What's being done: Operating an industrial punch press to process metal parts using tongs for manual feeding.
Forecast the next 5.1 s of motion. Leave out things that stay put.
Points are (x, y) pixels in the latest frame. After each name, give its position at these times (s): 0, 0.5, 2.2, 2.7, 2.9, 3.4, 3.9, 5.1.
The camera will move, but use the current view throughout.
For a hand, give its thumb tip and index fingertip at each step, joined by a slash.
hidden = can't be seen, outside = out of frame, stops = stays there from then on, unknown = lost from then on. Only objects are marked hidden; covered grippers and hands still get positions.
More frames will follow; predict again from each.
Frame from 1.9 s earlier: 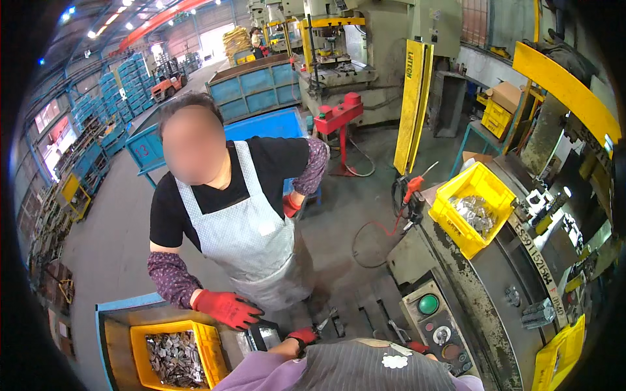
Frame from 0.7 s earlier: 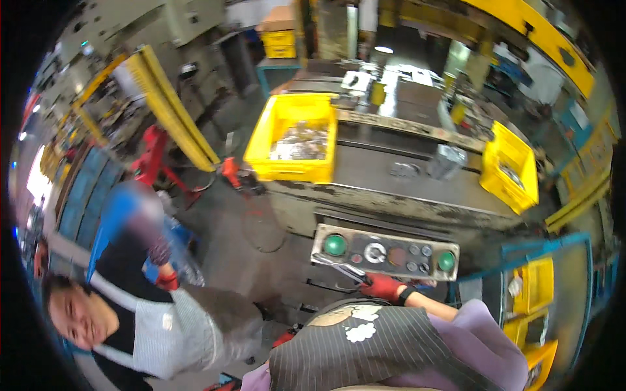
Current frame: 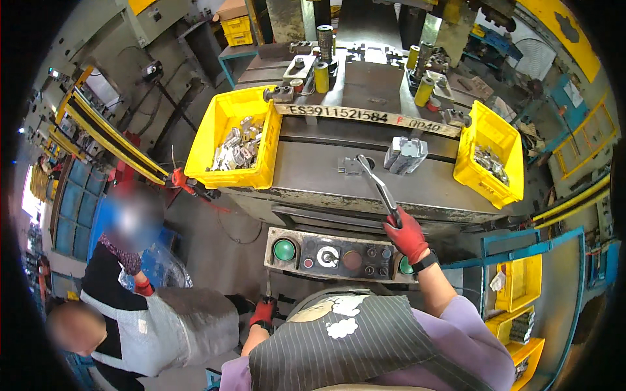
long steel tongs with dark grips: (380, 190) (377, 179) (386, 82) (374, 149) (406, 217) (428, 255) (429, 257) (423, 91)
shiny steel tongs with rounded tip: (268, 287) (271, 309) (249, 268) (248, 261) (249, 242) (256, 237) (263, 232) (202, 238)
flat stamped metal plate: (351, 165) (349, 148) (371, 55) (371, 55) (371, 55) (371, 55) (371, 55) hidden
left hand: (272, 306)/(267, 304) (278, 322)/(275, 323) (261, 287)/(259, 287) (260, 275)/(259, 276) (262, 253)/(259, 255) (276, 250)/(271, 248) (279, 252)/(269, 244) (222, 245)/(219, 242)
right hand: (384, 226)/(390, 215) (385, 214)/(391, 200) (387, 74)/(383, 76) (392, 186)/(394, 169) (405, 242)/(412, 228) (412, 275)/(422, 270) (413, 270)/(419, 265) (436, 138)/(443, 126)

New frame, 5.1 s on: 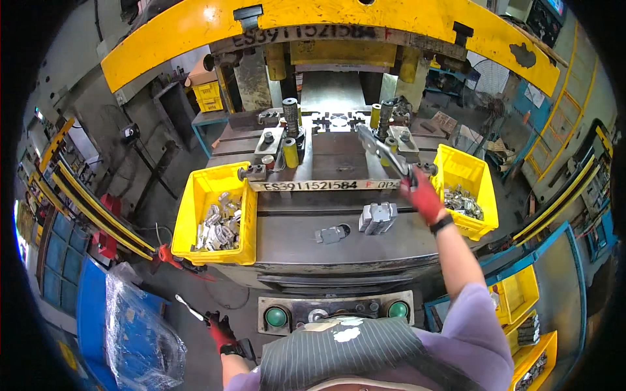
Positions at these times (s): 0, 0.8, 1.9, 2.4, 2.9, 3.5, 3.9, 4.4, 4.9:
long steel tongs with dark grips: (387, 154) (360, 232) (353, 222) (351, 235) (333, 234) (353, 227) (375, 239) (392, 190) (356, 124)
shiny steel tongs with rounded tip: (194, 311) (280, 209) (320, 235) (316, 244) (310, 243) (283, 236) (300, 221) (278, 240) (274, 239)
flat stamped metal plate: hidden (342, 197) (336, 274) (343, 274) (334, 274) (318, 255) (321, 221) stops
left hand: (214, 317)/(211, 313) (291, 248)/(292, 234) (319, 273)/(318, 268) (317, 284)/(315, 276) (325, 285)/(324, 270) (303, 263)/(302, 262) (314, 241)/(318, 240) (290, 266)/(293, 266) (282, 280)/(275, 268)
right hand: (405, 198)/(410, 185) (373, 274)/(380, 251) (352, 270)/(358, 263) (357, 281)/(361, 265) (341, 279)/(344, 260) (351, 271)/(356, 259) (371, 281)/(375, 271) (398, 234)/(408, 213) (366, 147)/(372, 139)

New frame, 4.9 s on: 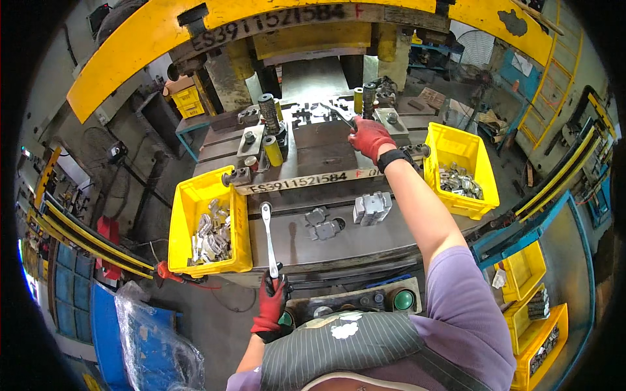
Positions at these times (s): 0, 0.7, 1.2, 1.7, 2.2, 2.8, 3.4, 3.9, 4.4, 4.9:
long steel tongs with dark grips: (339, 113) (434, 181) (473, 205) (469, 189) (398, 211) (395, 218) (343, 230) (337, 196) (335, 122) (337, 132)
shiny steel tongs with rounded tip: (270, 242) (301, 121) (285, 131) (207, 267) (210, 265) (209, 254) (230, 241) (264, 230) (285, 221) (284, 222)
flat stamped metal plate: (317, 216) (317, 216) (317, 216) (317, 216) (317, 216) (317, 216) (315, 217) (307, 163) (317, 116) (321, 114)
small metal bracket: (324, 110) (416, 139) (475, 174) hidden hidden hidden hidden hidden hidden hidden
small metal bracket: (307, 113) (317, 112) (332, 93) (203, 242) (203, 234) hidden hidden hidden hidden hidden
left hand: (283, 282)/(275, 271) (297, 137)/(295, 134) (270, 175)/(275, 168) (214, 286)/(215, 282) (221, 285)/(220, 279) (218, 277)/(228, 281) (241, 276)/(244, 274) (271, 265)/(267, 259) (287, 252)/(281, 247) (286, 254)/(280, 249)
right hand: (353, 137)/(358, 128) (433, 220)/(439, 206) (463, 228)/(474, 220) (452, 229)/(454, 225) (401, 258)/(407, 247) (396, 266)/(402, 252) (359, 261)/(362, 244) (351, 234)/(358, 209) (343, 143)/(352, 134) (338, 132)/(337, 143)

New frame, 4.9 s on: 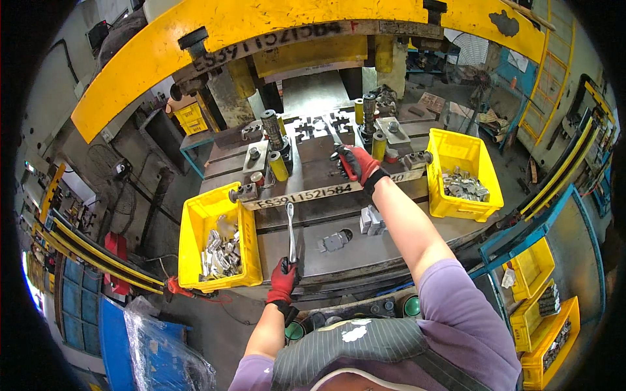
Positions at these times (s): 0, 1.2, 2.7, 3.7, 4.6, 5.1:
long steel tongs with dark grips: (338, 144) (430, 288) (426, 183) (440, 180) (489, 203) (469, 187)
shiny steel tongs with rounded tip: (291, 235) hidden (208, 349) (301, 133) (220, 214) (203, 283)
small metal bracket: hidden hidden (338, 123) (419, 148) (489, 171) hidden
small metal bracket: hidden hidden (319, 126) (313, 124) (232, 170) (194, 256)
left hand: (295, 266)/(288, 261) (289, 344)/(285, 336) (223, 345)/(224, 341) (305, 151)/(299, 139) (227, 257)/(227, 247) (219, 308)/(220, 305)
right hand: (340, 143)/(340, 154) (421, 308)/(422, 307) (431, 225)/(440, 214) (451, 218)/(457, 204) (478, 234)/(488, 225) (464, 232)/(467, 222)

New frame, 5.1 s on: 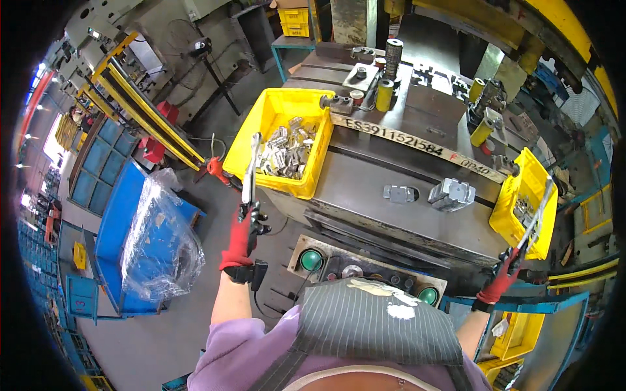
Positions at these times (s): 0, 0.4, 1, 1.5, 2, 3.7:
long steel tongs with dark grips: (534, 221) (430, 224) (460, 150) (463, 95) (455, 97) hidden
shiny steel tongs with rounded tip: (250, 174) (303, 167) (309, 174) (301, 180) (318, 179) hidden
flat stamped metal plate: (398, 194) (398, 194) (434, 103) (435, 83) stops
left hand: (255, 205)/(256, 203) (296, 209)/(299, 204) (306, 214)/(303, 200) (300, 218)/(297, 205) (312, 216)/(311, 216) (308, 259)/(304, 261)
right hand: (508, 257)/(515, 250) (432, 263)/(445, 245) (455, 198)/(471, 180) (463, 119)/(470, 115) (454, 121)/(463, 115) (427, 288)/(430, 282)

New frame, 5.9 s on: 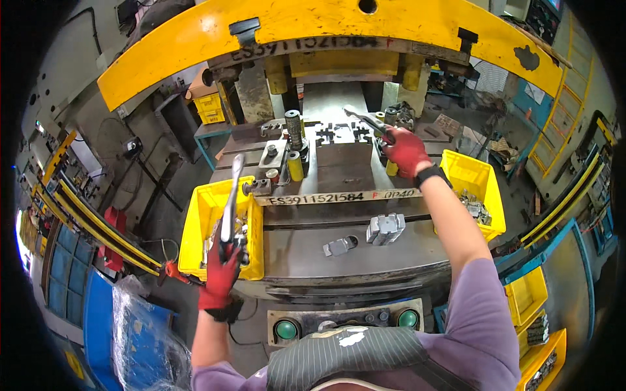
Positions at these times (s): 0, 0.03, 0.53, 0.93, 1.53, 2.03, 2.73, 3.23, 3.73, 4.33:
long steel tongs with dark grips: (370, 122) (380, 122) (464, 233) (491, 226) (487, 221) (383, 247) (374, 155) (365, 142) (355, 155) (393, 197)
shiny steel tongs with rounded tip: (231, 203) (244, 191) (327, 136) (317, 124) (201, 258) (235, 252) (265, 252) (262, 256) (268, 253) (220, 295)
flat stamped metal plate: (338, 246) (338, 246) (338, 246) (338, 246) (338, 246) (338, 246) (346, 132) stops
small metal bracket: (349, 110) (358, 108) (457, 200) hidden hidden hidden hidden hidden hidden hidden
small metal bracket: (331, 133) (331, 133) (340, 130) (343, 97) (195, 218) hidden hidden hidden hidden hidden
left hand: (239, 250)/(226, 227) (248, 239)/(238, 213) (327, 149)/(320, 142) (305, 155)/(305, 145) (220, 294)/(215, 286) (246, 289)/(238, 276) (266, 290)/(257, 275) (268, 293)/(261, 279) (271, 289)/(267, 278) (239, 324)/(228, 314)
right hand: (391, 149)/(392, 137) (397, 150)/(398, 138) (460, 267)/(466, 256) (477, 267)/(490, 256) (469, 255)/(477, 246) (396, 283)/(399, 272) (378, 189)/(386, 172) (366, 168)/(373, 157) (363, 148)/(360, 159) (401, 248)/(405, 235)

